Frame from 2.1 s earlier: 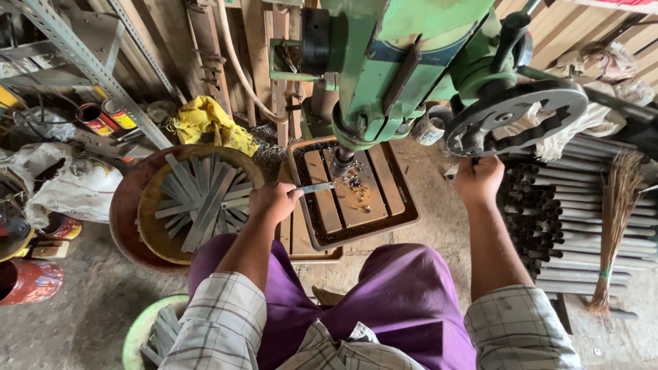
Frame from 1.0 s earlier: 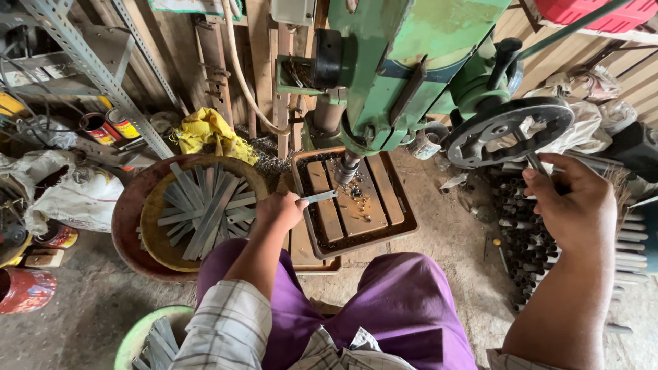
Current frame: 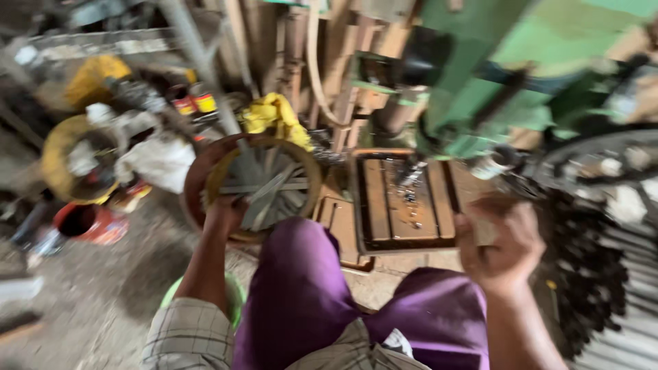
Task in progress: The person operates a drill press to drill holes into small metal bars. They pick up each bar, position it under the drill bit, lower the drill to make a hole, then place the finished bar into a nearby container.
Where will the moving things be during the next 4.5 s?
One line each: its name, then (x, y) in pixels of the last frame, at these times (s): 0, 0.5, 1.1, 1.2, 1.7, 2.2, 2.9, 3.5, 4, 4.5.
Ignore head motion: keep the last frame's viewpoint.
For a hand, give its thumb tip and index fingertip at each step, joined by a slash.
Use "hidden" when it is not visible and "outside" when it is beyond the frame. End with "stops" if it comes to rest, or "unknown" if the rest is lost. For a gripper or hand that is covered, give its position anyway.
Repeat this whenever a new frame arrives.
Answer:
flat grey metal bar: hidden hidden (265, 180) (267, 180) (313, 166) (354, 180) (357, 173) (353, 172) (364, 193) (362, 193)
drill press feed handle with black knobs: (643, 200) (655, 210) (655, 210) (655, 210) (655, 210) (655, 210) (655, 210) (655, 210) (655, 210) (591, 190)
left hand: (249, 199)/(236, 198) (190, 250)/(187, 249) (254, 196)/(251, 191) (251, 194)/(250, 192) (295, 180)/(287, 184) (333, 183)/(319, 185) (343, 175)/(319, 188) (342, 170)/(323, 181) (350, 192)/(324, 194) (347, 192)/(321, 195)
right hand: (466, 215)/(472, 209) (285, 255)/(284, 240) (297, 235)/(294, 225) (301, 236)/(299, 225) (328, 244)/(324, 230) (466, 247)/(466, 234) (516, 247)/(521, 231) (516, 249)/(522, 234) outside (578, 207)/(569, 213)

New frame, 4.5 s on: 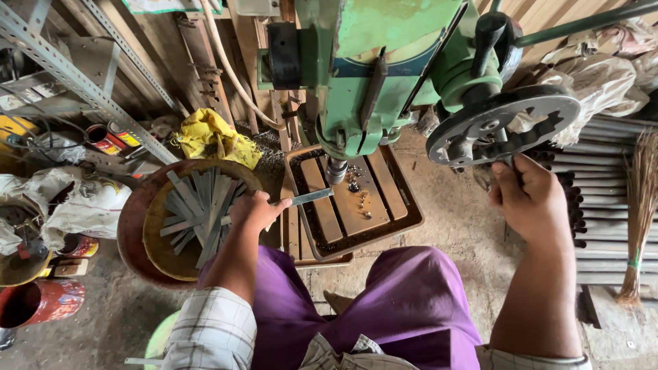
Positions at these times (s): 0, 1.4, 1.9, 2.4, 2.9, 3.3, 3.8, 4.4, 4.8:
drill press feed handle with black knobs: (505, 149) (486, 153) (482, 148) (479, 147) (478, 148) (476, 149) (473, 151) (513, 143) (511, 150)
left hand: (291, 201)/(267, 211) (293, 201)/(269, 213) (297, 206)/(285, 206) (294, 209)/(290, 204) (295, 210)/(291, 200) (295, 211)/(291, 201) (295, 208)/(291, 201) (292, 211)/(284, 210) (292, 203)/(289, 193)
right hand: (499, 168)/(493, 175) (477, 157)/(472, 164) (470, 148)/(471, 159) (471, 153)/(469, 158) (468, 151)/(467, 158) (467, 150)/(465, 155) (463, 148)/(462, 168) (507, 170)/(509, 171) (495, 169)/(498, 172)

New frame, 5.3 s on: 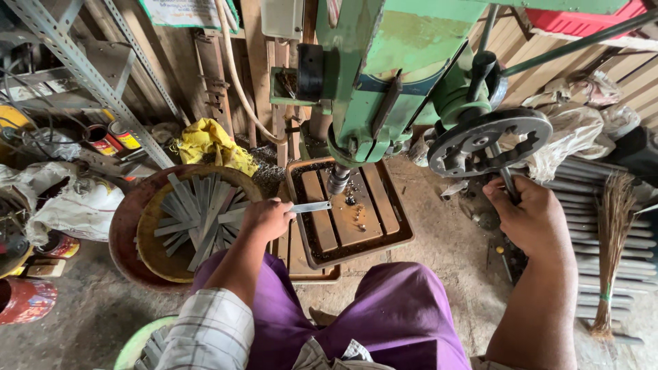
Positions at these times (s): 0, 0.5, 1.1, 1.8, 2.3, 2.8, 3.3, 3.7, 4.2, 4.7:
flat grey metal bar: (306, 208) (314, 218) (283, 174) (305, 207) stops
drill press feed handle with black knobs: (504, 171) (505, 172) (506, 171) (503, 176) (500, 178) (498, 179) (491, 176) (477, 175) stops
left hand: (293, 214)/(291, 208) (293, 223)/(288, 225) (272, 189)/(274, 191) (299, 210)/(290, 211) (304, 212)/(296, 215) stops
right hand: (488, 191)/(490, 192) (487, 191)/(493, 192) (487, 191)/(495, 190) (480, 193)/(491, 193) (478, 193)/(486, 194) (474, 193)/(485, 193) (472, 191)/(477, 194) (463, 178)/(467, 185) stops

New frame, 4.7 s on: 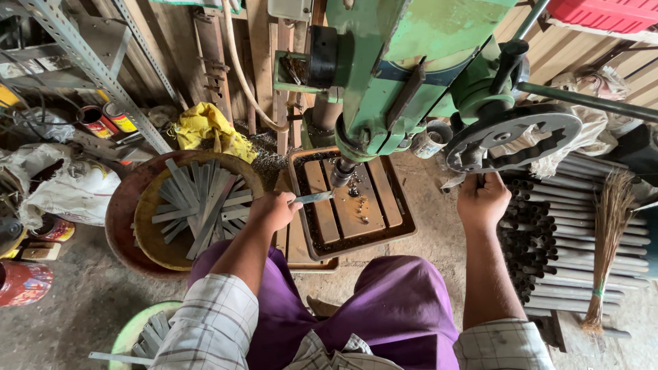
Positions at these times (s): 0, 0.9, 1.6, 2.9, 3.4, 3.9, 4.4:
flat grey metal bar: (309, 197) (311, 198) (310, 197) (235, 178) (133, 306) hidden hidden
drill press feed handle with black knobs: (481, 165) (478, 166) (469, 162) (518, 161) (512, 161) (506, 160) (500, 160)
left hand: (300, 204)/(293, 205) (301, 204)/(295, 204) (300, 203)/(294, 204) (227, 192)/(219, 195) (133, 320)/(127, 325) (169, 240)/(163, 241) (196, 213)/(189, 222)
right hand: (473, 169)/(474, 177) (470, 166)/(470, 171) (459, 163)/(459, 152) (499, 184)/(511, 182) unknown

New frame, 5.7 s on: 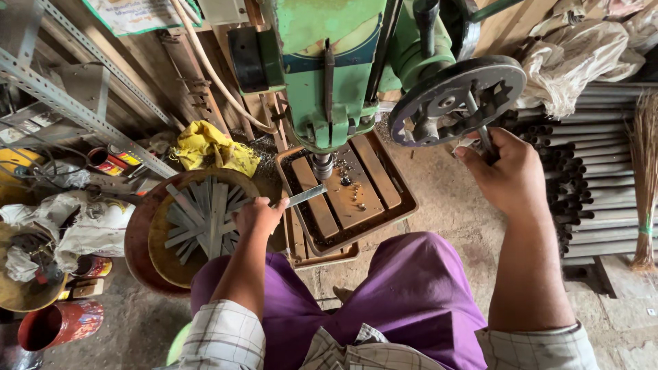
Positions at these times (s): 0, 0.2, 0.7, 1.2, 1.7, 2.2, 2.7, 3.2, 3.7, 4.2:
flat grey metal bar: (302, 196) (302, 197) (301, 197) (301, 199) (296, 198) (297, 197) (297, 197) (298, 199) (309, 216) hidden
drill press feed handle with black knobs: (480, 125) (475, 129) (471, 129) (464, 129) (456, 125) (456, 124) (453, 125) (448, 130) (504, 136) (542, 93)
left hand: (287, 199)/(273, 212) (287, 199)/(271, 207) (286, 200)/(271, 210) (285, 200)/(270, 207) (286, 208)/(278, 208) (286, 207)/(281, 209) (286, 207)/(280, 210) (288, 209)/(278, 205) (293, 225)/(288, 228) (254, 201)/(255, 200)
right hand: (459, 151)/(473, 140) (454, 152)/(462, 148) (452, 150)/(458, 150) (453, 140)/(459, 155) (447, 137)/(451, 149) (448, 135)/(453, 144) (446, 134)/(451, 142) (439, 135)/(442, 135) (506, 160)/(531, 147) (400, 220)/(402, 219)

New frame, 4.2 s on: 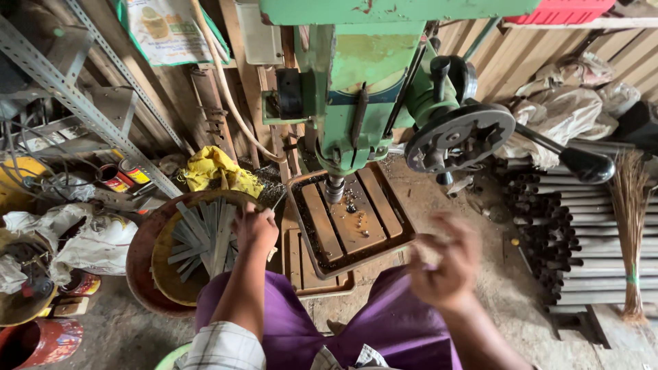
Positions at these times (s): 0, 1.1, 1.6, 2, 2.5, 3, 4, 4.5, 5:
drill press feed handle with black knobs: (542, 141) (501, 162) (484, 169) (476, 169) (466, 172) (465, 170) (463, 170) (463, 171) (452, 171)
left hand: (267, 220)/(268, 219) (295, 229)/(292, 226) stops
right hand: (415, 243)/(417, 241) (510, 185)/(513, 172) (483, 185)/(473, 180) (471, 185)/(464, 181) (457, 178)/(457, 182) (459, 178)/(458, 177) (455, 175)/(455, 181) (454, 175)/(456, 183) (444, 175)/(448, 180)

